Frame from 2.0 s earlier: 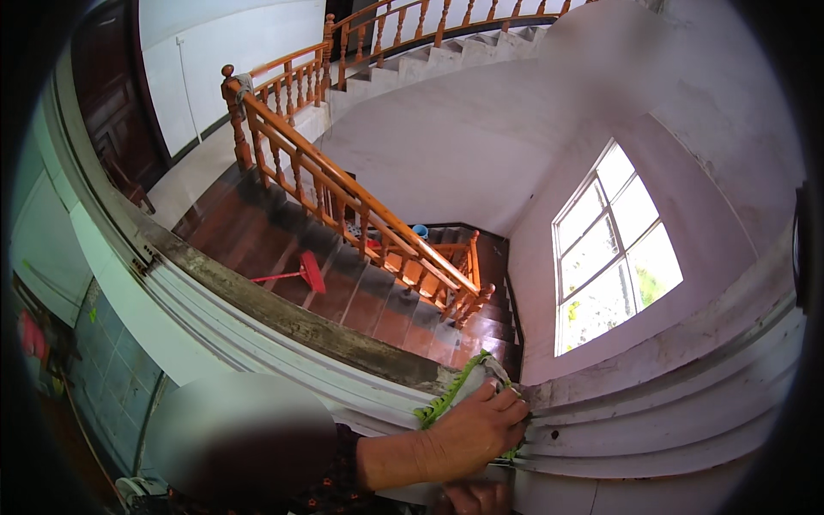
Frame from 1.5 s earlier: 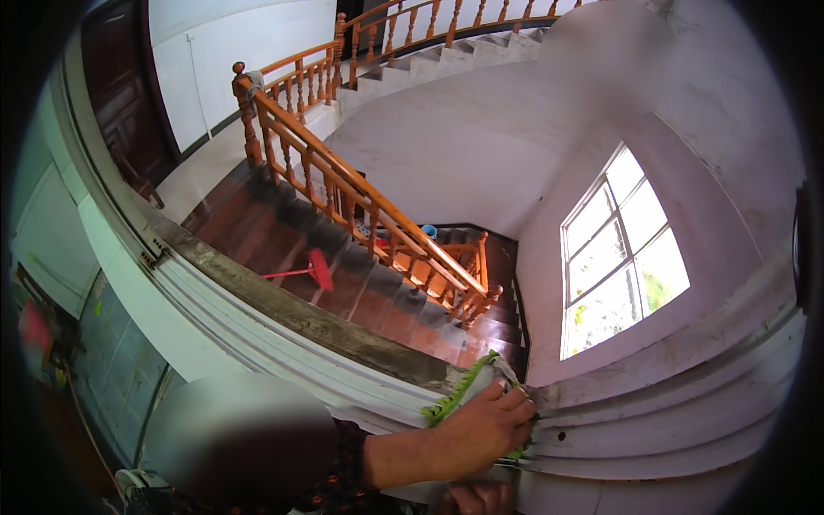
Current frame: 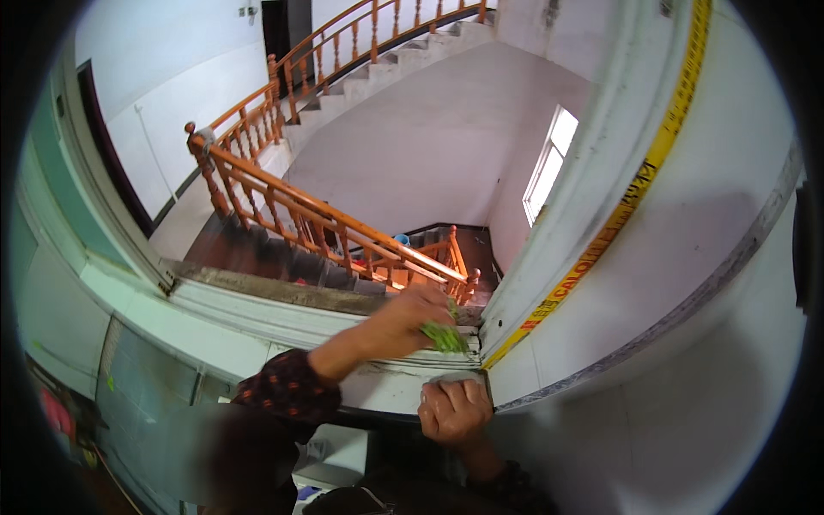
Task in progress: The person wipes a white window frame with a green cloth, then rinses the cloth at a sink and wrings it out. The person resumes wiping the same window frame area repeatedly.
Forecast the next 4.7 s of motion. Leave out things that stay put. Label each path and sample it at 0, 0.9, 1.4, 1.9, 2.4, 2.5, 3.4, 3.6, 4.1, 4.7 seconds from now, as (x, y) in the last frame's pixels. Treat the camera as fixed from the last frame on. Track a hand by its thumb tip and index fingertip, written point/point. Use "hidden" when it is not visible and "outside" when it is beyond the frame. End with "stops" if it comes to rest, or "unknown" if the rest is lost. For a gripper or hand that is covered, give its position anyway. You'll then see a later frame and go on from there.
green cloth: (443, 335) (326, 315) (401, 334) (230, 308) (207, 293) (182, 288) (183, 296) (183, 300) (351, 343) (402, 318)
left hand: (434, 335)/(448, 327) (339, 321)/(357, 303) (412, 363)/(436, 344) (253, 322)/(251, 309) (220, 302)/(221, 284) (197, 285)/(194, 273) (205, 304)/(202, 291) (206, 314)/(203, 302) (376, 374)/(384, 359) (421, 328)/(432, 314)
right hand: (428, 397)/(429, 389) (431, 397)/(431, 390) (437, 402)/(436, 393) (438, 396)/(439, 389) (444, 388)/(443, 382) (443, 387)/(443, 381) (442, 386)/(442, 380) (445, 389)/(444, 380) (437, 408)/(440, 391) (443, 438)/(446, 423)

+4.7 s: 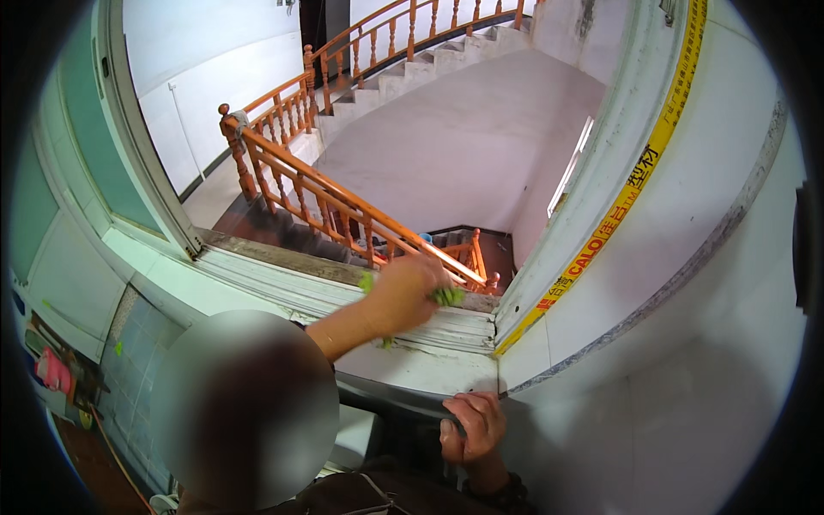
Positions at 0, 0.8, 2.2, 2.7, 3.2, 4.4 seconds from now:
green cloth: (418, 299) (439, 328) (258, 321) (439, 369) (449, 349) (266, 265)
left hand: (436, 309)/(448, 297) (457, 338)/(473, 334) (283, 344)/(290, 319) (466, 413)/(480, 406) (466, 395)/(488, 377) (233, 289)/(218, 268)
right hand: (446, 419)/(451, 404) (450, 405)/(454, 393) (471, 438)/(474, 420) (436, 472)/(445, 462) (431, 455)/(435, 447) (273, 272)/(269, 253)

